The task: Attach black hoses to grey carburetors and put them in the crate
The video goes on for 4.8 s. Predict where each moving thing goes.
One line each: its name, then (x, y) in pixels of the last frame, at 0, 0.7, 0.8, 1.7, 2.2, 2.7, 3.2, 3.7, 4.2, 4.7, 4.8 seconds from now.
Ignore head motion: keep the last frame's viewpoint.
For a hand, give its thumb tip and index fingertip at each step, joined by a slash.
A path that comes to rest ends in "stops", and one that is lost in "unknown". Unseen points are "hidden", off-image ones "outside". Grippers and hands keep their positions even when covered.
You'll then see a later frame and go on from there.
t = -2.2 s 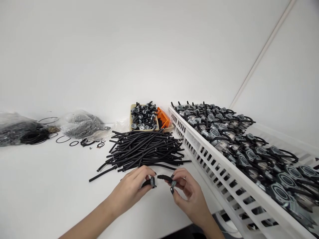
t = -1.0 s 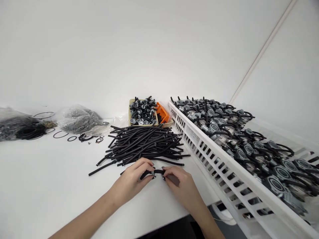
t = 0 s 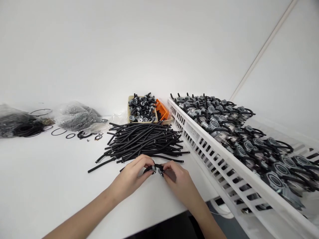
right hand: (167, 174)/(163, 171) (166, 174)/(160, 163) (166, 173)/(160, 163) (166, 171)/(156, 164) (165, 173)/(158, 161) (165, 172)/(160, 160) (166, 170)/(156, 164) (165, 172)/(157, 161) stops

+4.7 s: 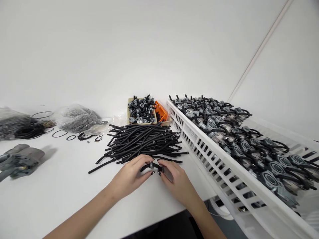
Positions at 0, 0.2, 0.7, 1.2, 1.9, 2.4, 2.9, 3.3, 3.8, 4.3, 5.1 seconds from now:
grey carburetor: (23, 161) (23, 161) (23, 161) (23, 161) (12, 165) (62, 233) (137, 199) (139, 195) (136, 195) (138, 191) (139, 187)
short black hose with metal cap: (159, 167) (158, 167) (158, 169) (158, 169) (158, 169) (158, 169) (159, 169) (160, 169) (172, 165) (153, 160) (149, 161)
left hand: (150, 171)/(155, 162) (150, 171)/(154, 161) (97, 160)/(98, 154) outside (4, 180)/outside (65, 201)/(48, 228) (142, 182)/(134, 193) (149, 170)/(141, 174) (134, 163)/(146, 175) unknown
right hand: (164, 173)/(157, 161) (164, 173)/(158, 161) (179, 165)/(176, 164) (179, 167)/(184, 181) (175, 170)/(181, 180) (174, 166)/(178, 177) (161, 172)/(157, 165) (161, 172)/(157, 168) (172, 166)/(167, 164) (150, 161)/(147, 161) (146, 161)/(140, 161)

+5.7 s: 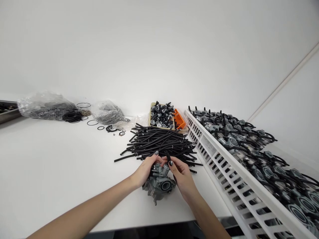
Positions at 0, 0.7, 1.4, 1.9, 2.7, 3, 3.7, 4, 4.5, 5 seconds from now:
right hand: (169, 161)/(162, 160) (171, 166)/(163, 162) (168, 167)/(165, 165) (164, 168)/(168, 167) (172, 166)/(164, 163) (169, 167)/(168, 168) (165, 168)/(162, 162) (168, 168)/(163, 164) (171, 170)/(165, 163) (167, 171)/(161, 161)

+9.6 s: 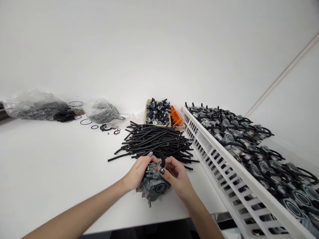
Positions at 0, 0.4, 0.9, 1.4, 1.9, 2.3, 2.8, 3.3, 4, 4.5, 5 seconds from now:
right hand: (160, 170)/(161, 167) (158, 170)/(155, 163) (164, 169)/(158, 165) (162, 172)/(165, 170) (159, 173)/(157, 165) (157, 171)/(156, 165) (164, 171)/(161, 169) (162, 173)/(160, 168) (163, 171)/(157, 167) (162, 172)/(162, 170) (158, 171)/(155, 165)

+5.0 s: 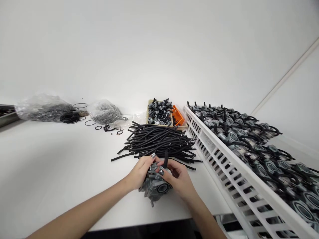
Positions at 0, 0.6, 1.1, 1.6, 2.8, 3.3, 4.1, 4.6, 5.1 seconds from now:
grey carburetor: (156, 184) (155, 184) (155, 184) (155, 184) (154, 182) (147, 177) (137, 187) (125, 204) (114, 196)
short black hose with metal cap: (165, 161) (167, 162) (167, 161) (167, 161) (164, 161) (152, 153) (122, 170) (120, 166) (112, 162)
left hand: (156, 154)/(159, 169) (158, 153)/(161, 170) (156, 154)/(159, 170) (156, 154)/(161, 167) (155, 152)/(160, 166) (145, 146)/(151, 158) (118, 190)/(127, 172) (111, 193)/(129, 180) (106, 189)/(121, 175)
right hand: (160, 170)/(157, 165) (161, 171)/(160, 168) (160, 169)/(158, 165) (164, 162)/(164, 162) (184, 151)/(175, 147) (180, 156)/(173, 155) (170, 176)/(162, 175) (170, 166)/(164, 165) (168, 144)/(165, 144)

